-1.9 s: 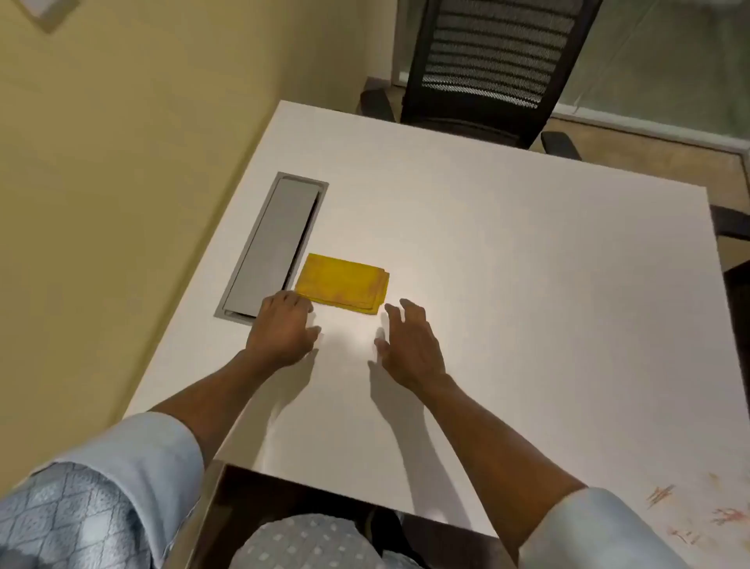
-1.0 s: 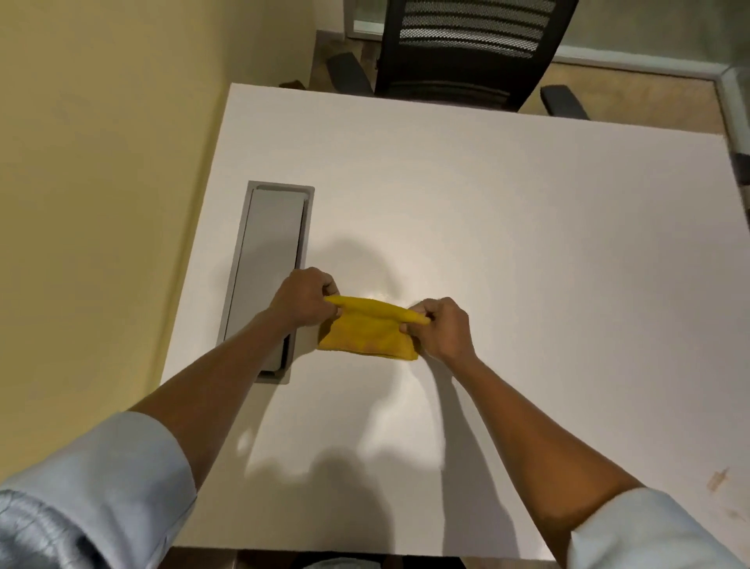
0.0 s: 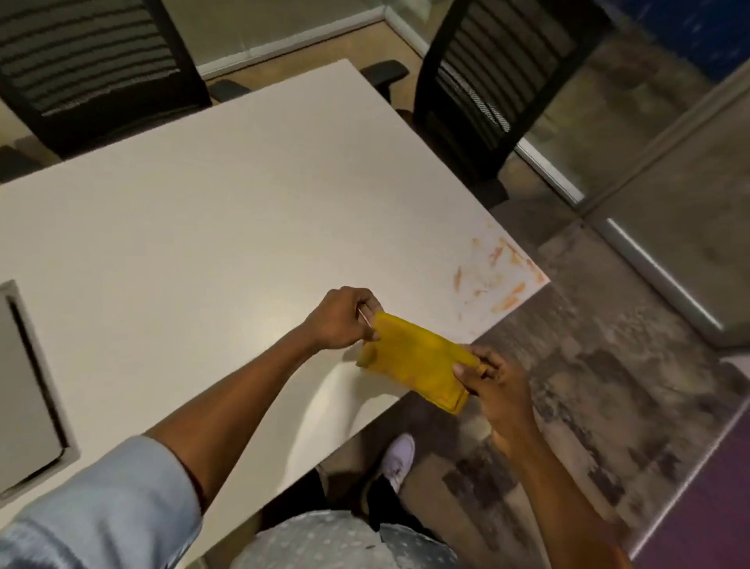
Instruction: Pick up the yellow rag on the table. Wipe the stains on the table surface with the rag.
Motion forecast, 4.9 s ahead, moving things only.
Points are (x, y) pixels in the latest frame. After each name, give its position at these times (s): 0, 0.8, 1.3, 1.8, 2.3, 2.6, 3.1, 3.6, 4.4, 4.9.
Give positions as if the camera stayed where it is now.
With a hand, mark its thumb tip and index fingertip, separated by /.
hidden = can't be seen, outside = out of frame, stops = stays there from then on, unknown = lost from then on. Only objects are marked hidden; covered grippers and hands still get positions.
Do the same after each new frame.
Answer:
yellow rag: (420, 361) (420, 345) (427, 325) (447, 326) (451, 325) (441, 347) (447, 343) (447, 342) (479, 316) (467, 306)
left hand: (374, 342)/(377, 323) (381, 309)/(392, 305) (385, 303)/(392, 277) (408, 296)/(410, 269) stops
right hand: (457, 367)/(461, 353) (403, 395)/(411, 368) (414, 329)/(427, 302) (425, 333)/(442, 308) (429, 332)/(447, 308) (414, 358)/(437, 334) (411, 349)/(446, 331) (412, 349)/(444, 330) (448, 318)/(479, 304) (435, 308)/(461, 290)

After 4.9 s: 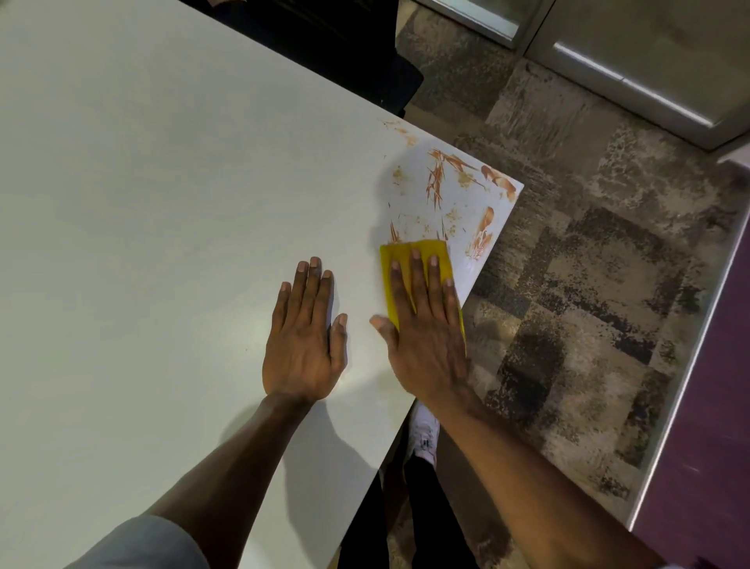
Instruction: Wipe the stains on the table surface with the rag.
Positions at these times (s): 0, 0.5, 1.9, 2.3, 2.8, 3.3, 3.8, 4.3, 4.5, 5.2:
yellow rag: (422, 293) (417, 275) (398, 233) (397, 264) (401, 275) (413, 290) (423, 295) (444, 281) (445, 276) (419, 223)
left hand: (338, 314)/(320, 269) (337, 313)/(321, 269) (337, 313)/(321, 269) (337, 312)/(321, 267) (337, 312)/(322, 266) (336, 312)/(320, 268) (338, 312)/(322, 268) (373, 266)/(340, 233) (374, 267)/(340, 232) (366, 268)/(340, 231)
right hand: (378, 313)/(405, 266) (381, 290)/(400, 247) (367, 255)/(380, 210) (369, 291)/(376, 242) (373, 308)/(382, 255) (383, 322)/(393, 272) (388, 321)/(407, 272) (413, 300)/(430, 255) (417, 295)/(427, 251) (398, 239)/(393, 197)

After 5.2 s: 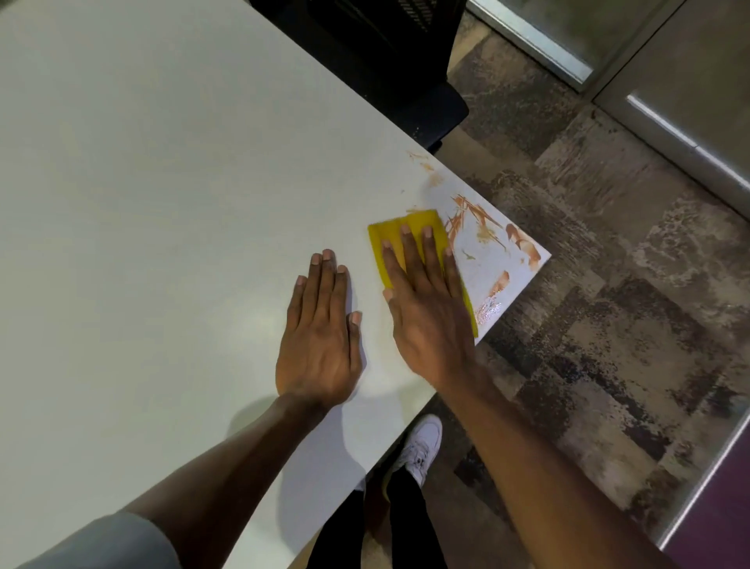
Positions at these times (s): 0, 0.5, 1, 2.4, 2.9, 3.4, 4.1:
yellow rag: (421, 275) (407, 240) (417, 212) (420, 188) (428, 211) (434, 205) (437, 207)
right hand: (393, 286)/(398, 240) (377, 253)/(382, 203) (390, 218)/(397, 173) (389, 183)/(405, 146) (397, 210)/(415, 171) (401, 199)/(423, 167) (394, 206)/(428, 171)

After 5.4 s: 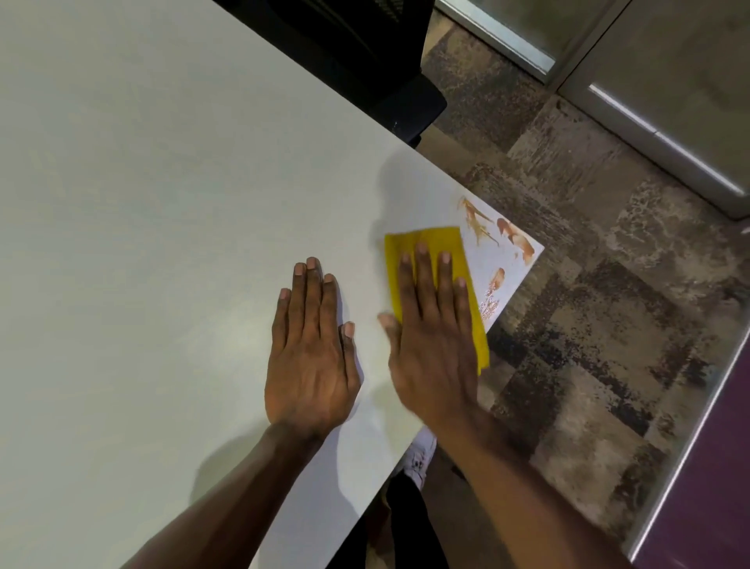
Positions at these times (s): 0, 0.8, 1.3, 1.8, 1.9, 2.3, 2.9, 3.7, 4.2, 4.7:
yellow rag: (435, 299) (442, 328) (452, 340) (437, 375) (464, 337) (445, 367) (442, 376) (475, 304) (463, 342) (486, 342)
left hand: (340, 320)/(319, 275) (342, 318)/(318, 273) (344, 319)/(318, 273) (342, 321)/(318, 273) (342, 323)/(318, 274) (342, 322)/(318, 274) (344, 322)/(319, 274) (347, 322)/(321, 274) (364, 292)/(343, 245) (395, 247)/(368, 202)
right hand: (390, 309)/(415, 260) (404, 341)/(427, 292) (415, 349)/(448, 305) (383, 389)/(430, 344) (413, 344)/(460, 305) (392, 383)/(439, 338) (392, 398)/(430, 347) (434, 318)/(464, 272) (426, 364)/(450, 312) (441, 355)/(484, 315)

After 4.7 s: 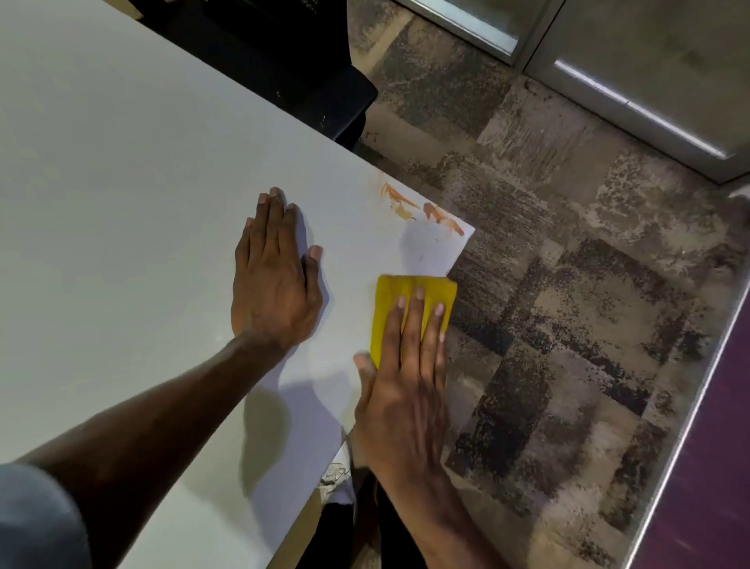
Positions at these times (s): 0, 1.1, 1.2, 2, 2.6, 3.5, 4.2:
yellow rag: (410, 333) (422, 272) (405, 308) (410, 259) (410, 254) (419, 226) (504, 265)
right hand: (365, 350)/(407, 305) (379, 294)/(420, 250) (359, 334)/(397, 284) (376, 270)/(396, 221) (385, 277)/(388, 227) (422, 241)/(396, 187) (516, 237)/(514, 243)

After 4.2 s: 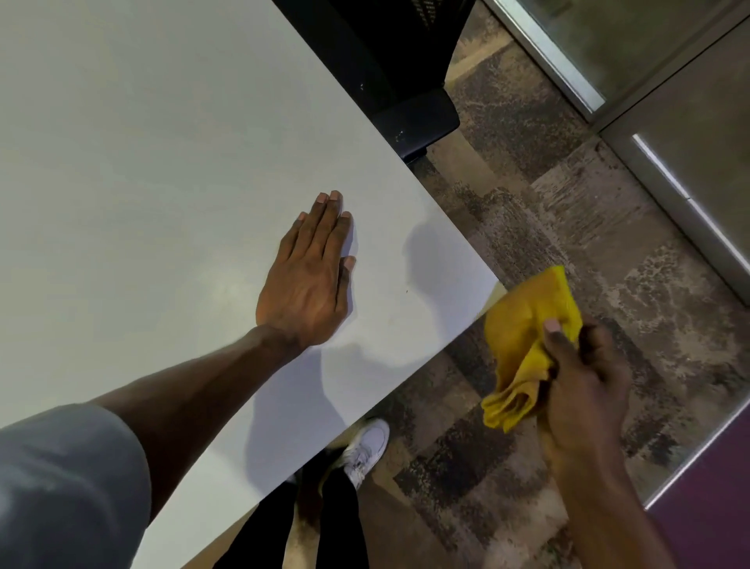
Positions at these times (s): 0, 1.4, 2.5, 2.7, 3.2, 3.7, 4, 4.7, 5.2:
yellow rag: (530, 344) (410, 341) (403, 332) (407, 321) (435, 303) (428, 306) (451, 303) (436, 321) (475, 300)
right hand: (550, 323)/(547, 329) (411, 324)/(437, 311) (337, 346)/(411, 296) (370, 337)/(399, 288) (422, 342)/(427, 274) (422, 346)/(418, 281) (443, 349)/(444, 280) (428, 367)/(423, 300) (470, 345)/(465, 282)

